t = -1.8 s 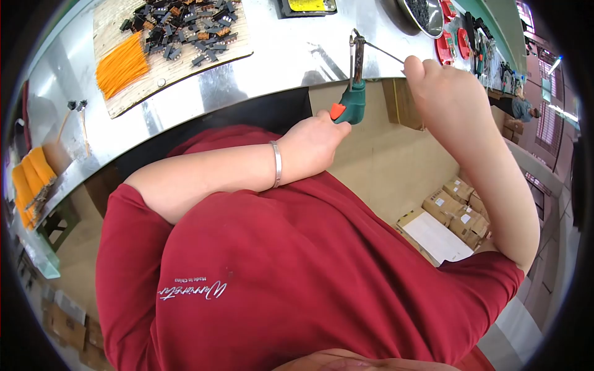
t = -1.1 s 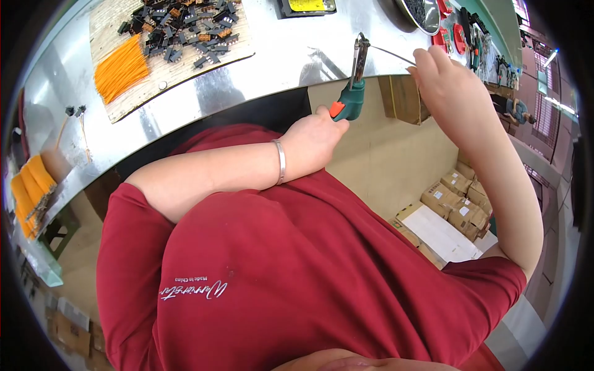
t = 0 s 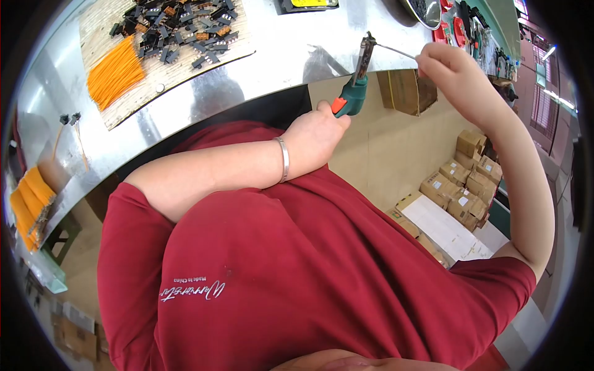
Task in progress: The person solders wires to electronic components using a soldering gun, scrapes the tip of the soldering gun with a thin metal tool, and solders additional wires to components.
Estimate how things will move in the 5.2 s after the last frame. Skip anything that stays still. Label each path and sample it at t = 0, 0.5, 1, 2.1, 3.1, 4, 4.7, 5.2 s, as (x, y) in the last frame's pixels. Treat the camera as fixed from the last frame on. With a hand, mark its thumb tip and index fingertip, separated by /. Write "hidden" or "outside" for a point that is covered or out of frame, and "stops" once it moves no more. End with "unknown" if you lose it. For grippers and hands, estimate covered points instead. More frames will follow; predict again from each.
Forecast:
green soldering gun: (355, 93) (355, 92) (354, 92) (372, 96) (411, 133) (386, 81) (383, 74) (381, 78)
thin screwdriver with clear and blue handle: (408, 56) (407, 57) (402, 55) (448, 57) outside stops
left hand: (323, 139)/(332, 125) (322, 137)/(331, 124) (321, 138)/(335, 125) (334, 144)/(354, 131) (363, 188)/(393, 181) (258, 124)/(277, 121) (261, 114)/(269, 114) (262, 112)/(270, 111)
right hand: (419, 64)/(434, 83) (436, 77)/(433, 72) (421, 67)/(420, 64) (469, 93)/(460, 93) (383, 210)/(361, 164) (381, 90)/(366, 85) (380, 84)/(367, 80) (380, 90)/(366, 86)

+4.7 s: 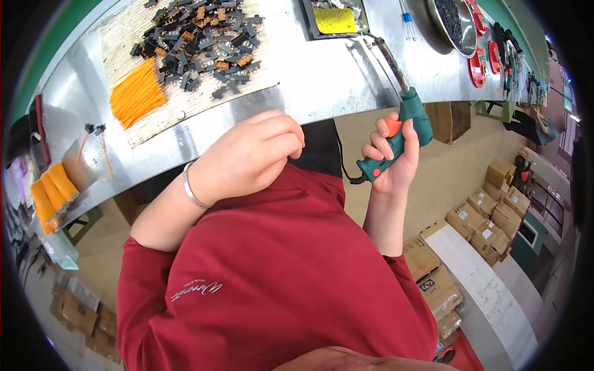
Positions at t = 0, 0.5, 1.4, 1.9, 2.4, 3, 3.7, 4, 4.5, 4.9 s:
green soldering gun: (414, 111) (411, 116) (416, 147) (401, 137) (385, 115) (411, 122) (398, 128) (365, 91) (420, 102) (417, 97)
left hand: (281, 151)/(289, 153) (282, 148)/(290, 150) (279, 155)/(289, 159) (279, 160)/(286, 158) (277, 162)/(284, 161) (277, 164)/(282, 162) (278, 164)/(281, 162) (279, 164)/(281, 161) (280, 169)/(280, 164) unknown
right hand: (411, 122)/(396, 117) (410, 128)/(395, 124) (418, 170)/(402, 174) (367, 139)/(368, 129) (347, 124)/(351, 109) (405, 142)/(378, 131) (360, 137)/(356, 117) (329, 103)/(334, 93) (414, 128)/(384, 116) (423, 123)/(396, 117)

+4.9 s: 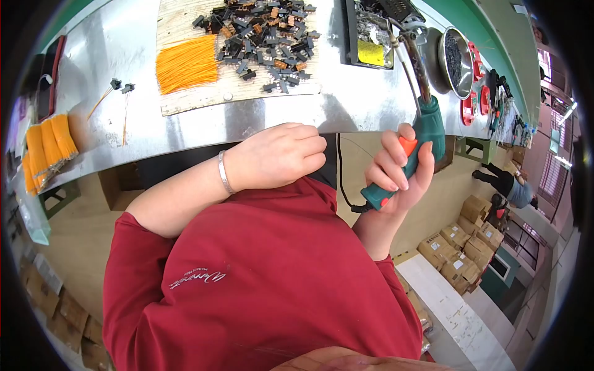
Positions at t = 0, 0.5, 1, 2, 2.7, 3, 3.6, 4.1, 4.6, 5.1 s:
green soldering gun: (429, 123) (419, 113) (406, 123) (431, 120) (438, 119) (413, 121) (394, 134) (438, 106) (442, 124) (409, 126)
right hand: (429, 143)/(414, 135) (416, 122)/(403, 117) (399, 133)/(409, 118) (428, 139)/(411, 130) (425, 130)/(406, 116) (426, 144)/(416, 150) (408, 149)/(405, 172) (438, 115)/(418, 111) (430, 132)/(437, 116) (436, 132)/(432, 108)

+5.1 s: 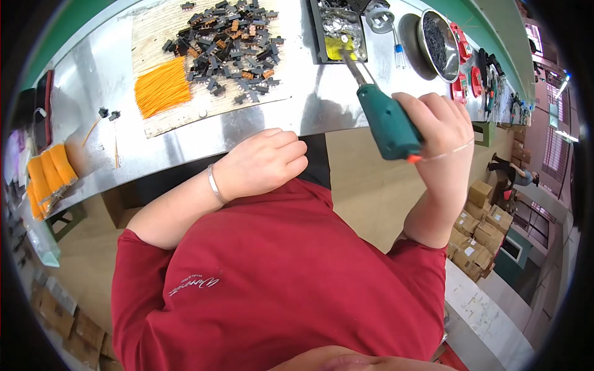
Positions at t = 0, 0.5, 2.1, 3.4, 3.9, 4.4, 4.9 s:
green soldering gun: (385, 118) (397, 182) (366, 119) (396, 198) (395, 203) (391, 194) (390, 172)
right hand: (416, 120)/(407, 96) (400, 136)/(408, 144) (372, 124)/(375, 106) (364, 208)/(365, 189) (363, 211)/(363, 194) (361, 201)/(363, 184) (362, 182)/(360, 164)

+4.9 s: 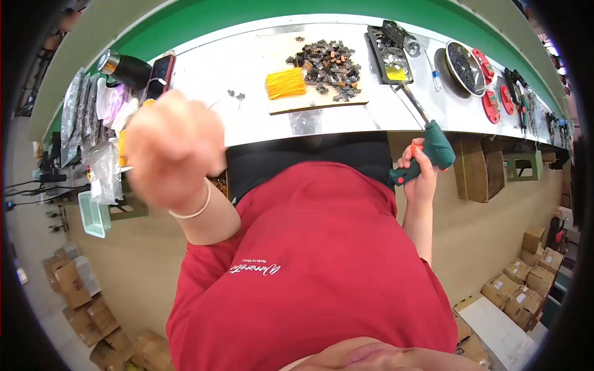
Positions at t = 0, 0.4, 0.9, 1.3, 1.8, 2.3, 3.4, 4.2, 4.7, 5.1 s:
green soldering gun: (436, 142) (433, 137) (437, 140) (444, 150) (443, 143) (444, 147) (439, 138) (438, 140) (442, 153) (443, 153)
left hand: (149, 150)/(173, 165) (260, 85)/(278, 88) (336, 330)/(393, 289) (327, 341)/(375, 317) outside (316, 304)/(354, 293) (381, 131)/(397, 121) (417, 259)/(435, 268) (448, 315)/(452, 325) (441, 323)/(439, 335)
right hand: (419, 150)/(416, 140) (416, 146)/(413, 136) (419, 144)/(417, 134) (426, 155)/(425, 147) (425, 141)/(429, 134) (424, 148)/(427, 141) (421, 139)/(421, 134) (419, 142)/(418, 135) (424, 155)/(423, 148) (427, 156)/(425, 148)

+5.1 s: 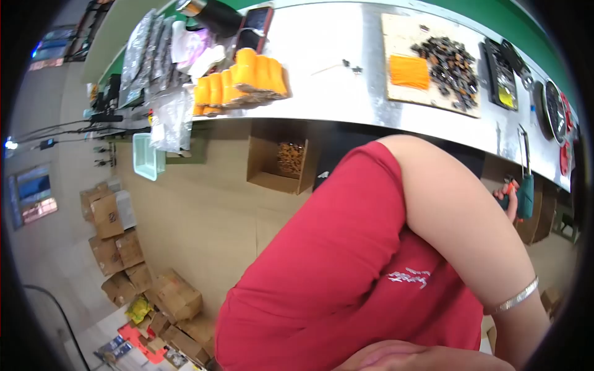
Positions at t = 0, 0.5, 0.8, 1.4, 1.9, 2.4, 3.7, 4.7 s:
green soldering gun: (525, 193) (523, 207) (530, 186) (524, 155) (524, 143) (523, 129) (521, 157) (479, 179)
small black switch component: hidden hidden hidden (450, 94) (436, 100) stops
left hand: (488, 356)/(480, 366) (472, 277)/(471, 295) (433, 126)/(445, 129) (451, 99)/(450, 92) (434, 106)/(435, 96) (421, 81)/(424, 71) (436, 96)/(434, 98) (433, 109)/(426, 113)
right hand: (513, 190)/(512, 181) (511, 202)/(512, 193) (516, 186)/(517, 174) (509, 160)/(507, 148) (508, 147)/(505, 134) (508, 134)/(504, 120) (503, 158)/(504, 141) (463, 175)/(463, 171)

